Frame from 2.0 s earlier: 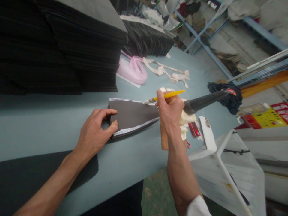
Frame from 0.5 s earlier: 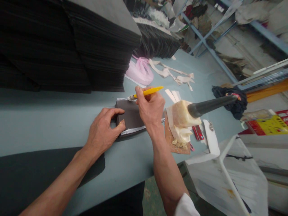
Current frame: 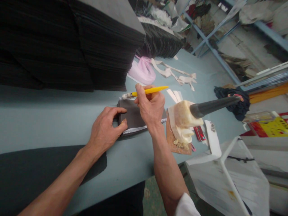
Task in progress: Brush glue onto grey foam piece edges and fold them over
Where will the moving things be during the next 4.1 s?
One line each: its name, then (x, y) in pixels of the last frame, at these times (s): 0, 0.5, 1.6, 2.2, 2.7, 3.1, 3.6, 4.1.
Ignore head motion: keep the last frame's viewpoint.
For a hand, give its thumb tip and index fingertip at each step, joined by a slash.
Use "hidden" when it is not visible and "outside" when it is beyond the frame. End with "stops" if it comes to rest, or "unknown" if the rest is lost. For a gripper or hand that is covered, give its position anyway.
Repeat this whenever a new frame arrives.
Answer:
yellow-handled glue brush: (145, 92) (155, 93) (158, 94) (168, 96) (174, 98) (175, 98) (202, 124) (235, 197)
right hand: (137, 83)/(135, 93) (147, 86)/(145, 96) (151, 87)/(149, 96) (162, 90)/(159, 99) (167, 92)/(165, 102) (169, 94)/(169, 103) (196, 115)/(190, 113) (214, 190)/(195, 173)

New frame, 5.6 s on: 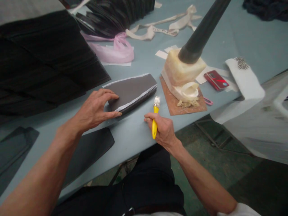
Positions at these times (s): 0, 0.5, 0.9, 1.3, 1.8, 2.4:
tapered grey foam piece: (130, 92) (130, 92) (130, 90) (128, 90) (118, 86) (41, 112)
left hand: (122, 112)/(118, 101) (119, 110)/(117, 100) (115, 109)/(118, 100) (112, 105)/(114, 100) (96, 97)/(96, 93) (5, 145)/outside

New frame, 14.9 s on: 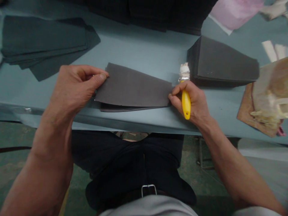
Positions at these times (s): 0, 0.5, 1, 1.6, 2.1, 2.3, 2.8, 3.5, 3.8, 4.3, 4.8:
left hand: (107, 77)/(108, 76) (107, 78)/(110, 78) (108, 83)/(110, 74) (108, 86)/(110, 77) (109, 85)/(109, 77) (109, 86)/(110, 77) (105, 85)/(109, 78) (106, 86)/(110, 79) (106, 86)/(110, 79) stops

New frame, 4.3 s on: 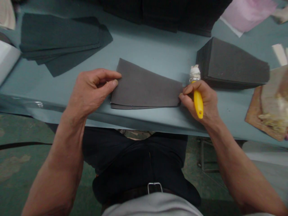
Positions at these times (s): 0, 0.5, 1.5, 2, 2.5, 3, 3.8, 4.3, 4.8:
left hand: (117, 84)/(121, 77) (119, 84)/(121, 77) (118, 85)/(121, 77) (118, 84)/(121, 77) (118, 86)/(122, 78) (120, 89)/(122, 78) stops

